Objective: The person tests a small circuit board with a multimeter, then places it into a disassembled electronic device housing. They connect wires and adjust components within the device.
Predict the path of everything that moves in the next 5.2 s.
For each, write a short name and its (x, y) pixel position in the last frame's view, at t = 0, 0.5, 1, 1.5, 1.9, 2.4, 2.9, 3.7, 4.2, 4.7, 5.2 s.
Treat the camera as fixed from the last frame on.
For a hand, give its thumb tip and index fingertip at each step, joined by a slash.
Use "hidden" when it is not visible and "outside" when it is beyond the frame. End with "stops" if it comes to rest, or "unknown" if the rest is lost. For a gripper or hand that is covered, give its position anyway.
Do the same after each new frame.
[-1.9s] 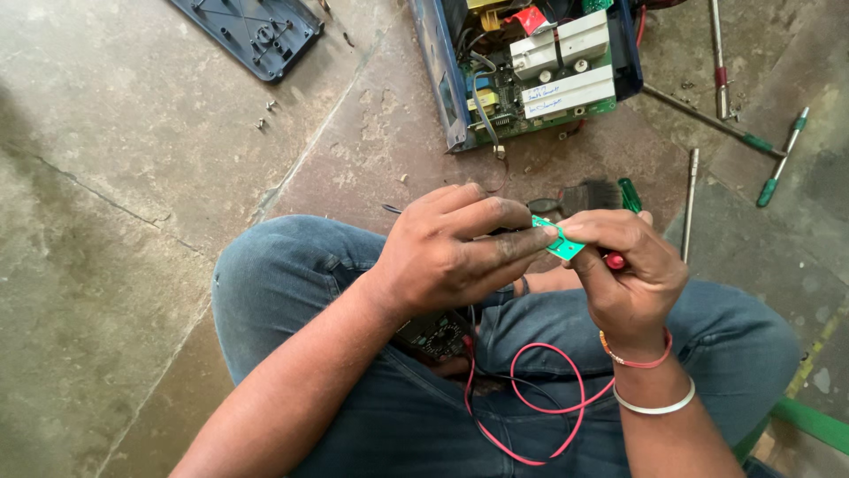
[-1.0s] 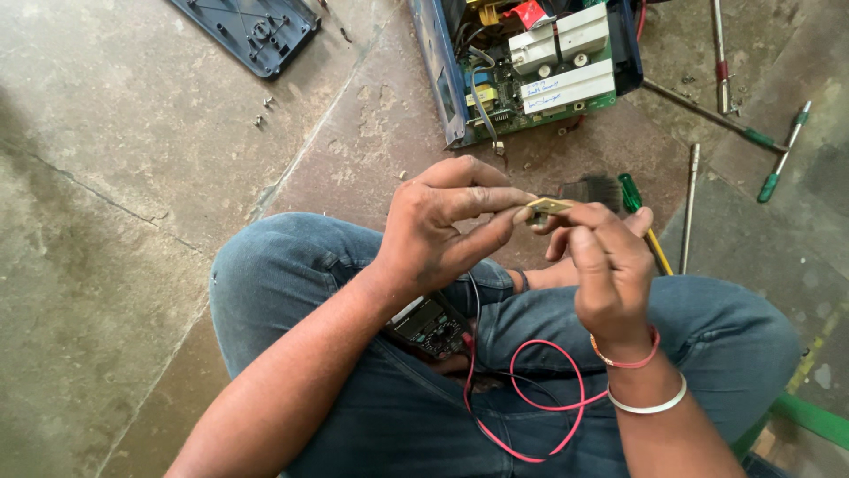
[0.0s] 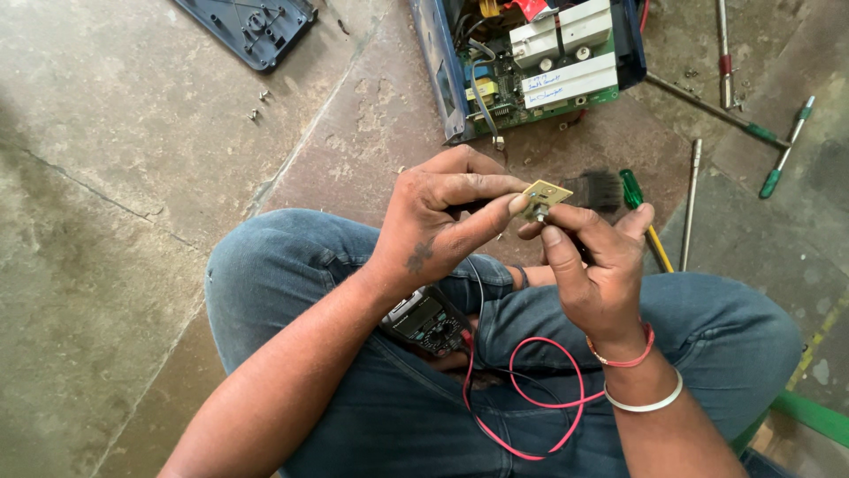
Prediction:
small green and beige circuit board: (541, 200) (541, 199) (536, 194) (533, 189) (529, 188) stops
left hand: (515, 204)/(522, 186) (515, 202)/(520, 184) (513, 199)/(517, 180) (516, 191)/(519, 178) (510, 187)/(515, 175) stops
right hand: (550, 229)/(539, 212) (546, 229)/(539, 212) (541, 229)/(533, 214) (543, 227)/(537, 205) (542, 231)/(541, 205) (546, 229)/(538, 201) stops

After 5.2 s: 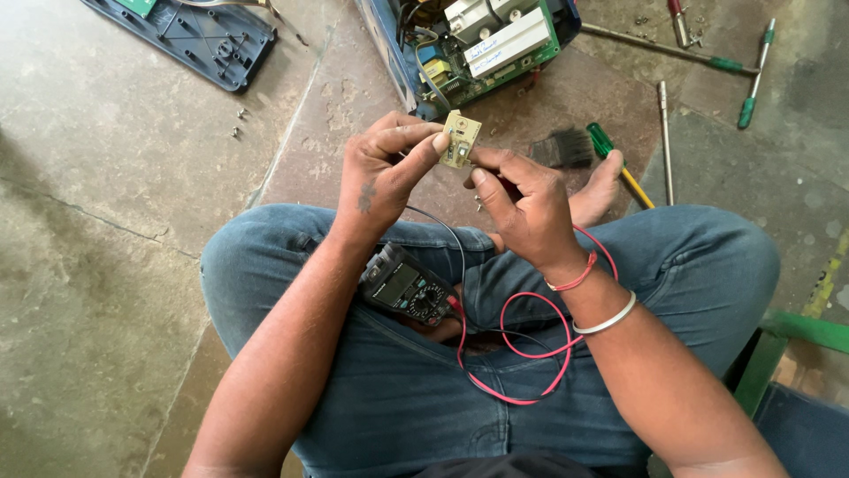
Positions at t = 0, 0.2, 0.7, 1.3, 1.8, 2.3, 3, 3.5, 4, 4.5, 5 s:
small green and beige circuit board: (459, 139) (459, 140) (460, 140) (456, 137) (476, 153) (478, 161) (470, 168) (469, 168) (469, 170) (466, 173) (462, 171)
left hand: (442, 141)/(447, 132) (442, 143)/(448, 132) (443, 143)/(447, 134) (440, 140)/(443, 133) (459, 162)/(460, 144) (452, 168)/(459, 147) (441, 206)/(438, 174) (437, 193)/(430, 161) (440, 201)/(440, 170) (437, 199)/(438, 171) (434, 172)/(433, 152)
right hand: (478, 174)/(469, 152) (478, 175)/(469, 153) (477, 175)/(469, 152) (479, 173)/(470, 152) (476, 177)/(478, 152) (482, 178)/(483, 153) (489, 163)/(483, 154) (487, 165)/(480, 157) (478, 168)/(476, 159) (476, 174)/(472, 161) (467, 189)/(466, 176)

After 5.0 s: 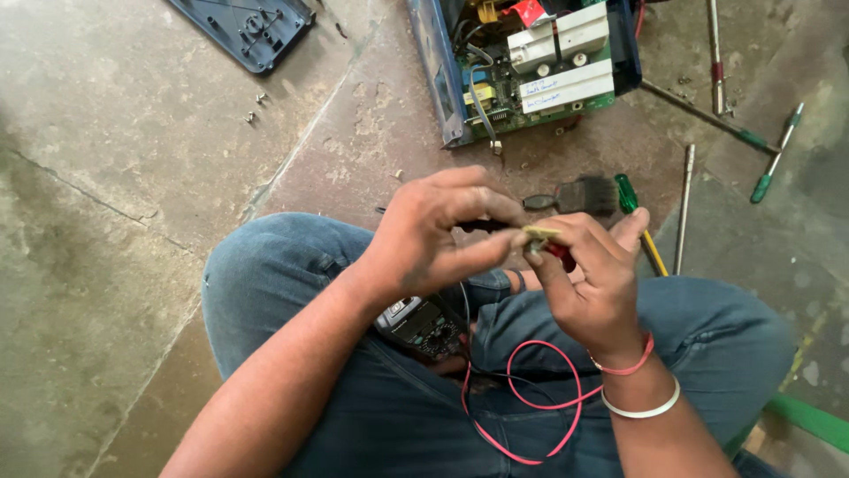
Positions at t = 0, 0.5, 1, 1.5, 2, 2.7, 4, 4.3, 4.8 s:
small green and beige circuit board: (539, 236) (522, 224) (514, 219) (509, 206) stops
black multimeter probe with lead: (480, 226) (470, 206) hidden hidden hidden hidden hidden hidden hidden
left hand: (517, 239)/(519, 217) (512, 215)/(508, 211) (504, 203)/(504, 202) (498, 191)/(498, 190) (498, 193)/(498, 192) (499, 193)/(500, 192) (500, 193)/(501, 190) stops
right hand: (530, 248)/(533, 235) (528, 248)/(533, 233) (533, 240)/(528, 214) (531, 240)/(525, 225) (530, 239)/(526, 226) (530, 239)/(525, 228) (533, 237)/(521, 229) (535, 238)/(523, 230) (534, 236)/(528, 227)

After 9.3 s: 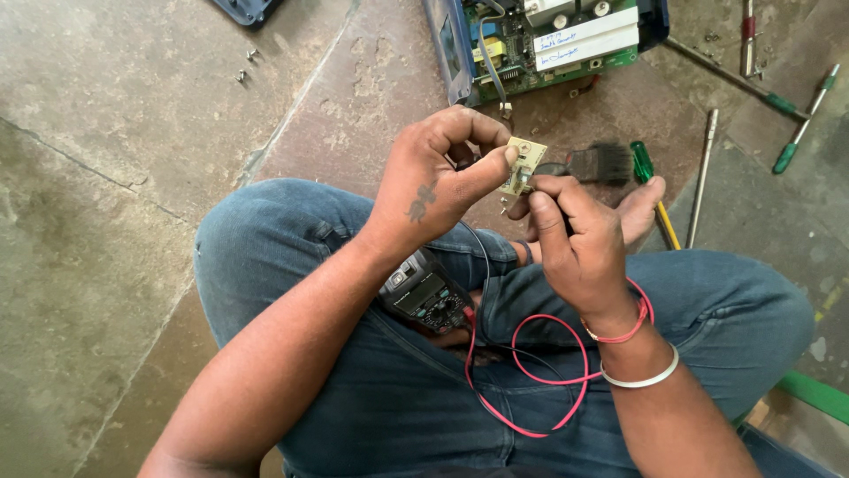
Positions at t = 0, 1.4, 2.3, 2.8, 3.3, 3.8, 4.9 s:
small green and beige circuit board: (521, 166) (519, 175) (520, 180) (519, 179) (522, 178) (523, 174) (521, 183)
red multimeter probe with lead: (565, 223) (541, 215) (551, 224) (554, 227) (558, 227) (560, 226) (560, 233)
left hand: (508, 152)/(503, 147) (509, 163)/(503, 157) (509, 166)/(505, 162) (510, 163)/(506, 162) (511, 163)/(507, 161) (511, 159)/(508, 156) (512, 167)/(511, 164)
right hand: (536, 199)/(525, 192) (510, 213)/(521, 206) (509, 214)/(520, 211) (509, 214)/(523, 212) (518, 213)/(520, 207) (517, 212)/(517, 205) (517, 216)/(518, 212)

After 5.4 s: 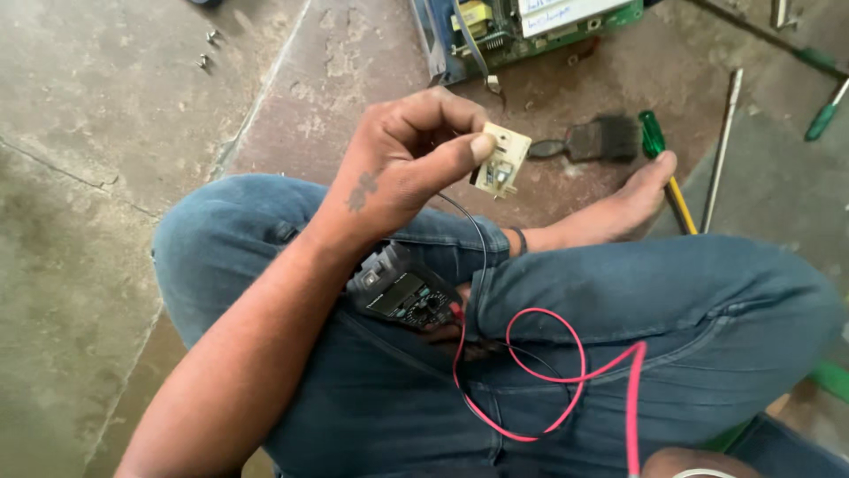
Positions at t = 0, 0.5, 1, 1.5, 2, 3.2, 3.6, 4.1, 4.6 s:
small green and beige circuit board: (500, 159) (521, 147) (543, 223) (529, 224) (532, 199) (504, 131) stops
red multimeter probe with lead: (582, 224) (630, 227) (629, 278) (617, 274) (602, 225) (563, 191) (567, 195) stops
black multimeter probe with lead: hidden (439, 158) hidden hidden hidden hidden hidden (425, 135) (424, 135)
left hand: (483, 146)/(484, 139) (498, 153)/(489, 139) (497, 234)/(521, 215) (481, 239)/(503, 221) (489, 196)/(496, 173) (480, 119)/(480, 116) (479, 119)/(479, 112) (481, 129)/(478, 111) (481, 128)/(479, 109)
right hand: (554, 299)/(562, 247) (554, 209)/(591, 144) (557, 240)/(574, 221) (526, 258)/(551, 220) (550, 222)/(578, 181) (526, 174)/(518, 154) stops

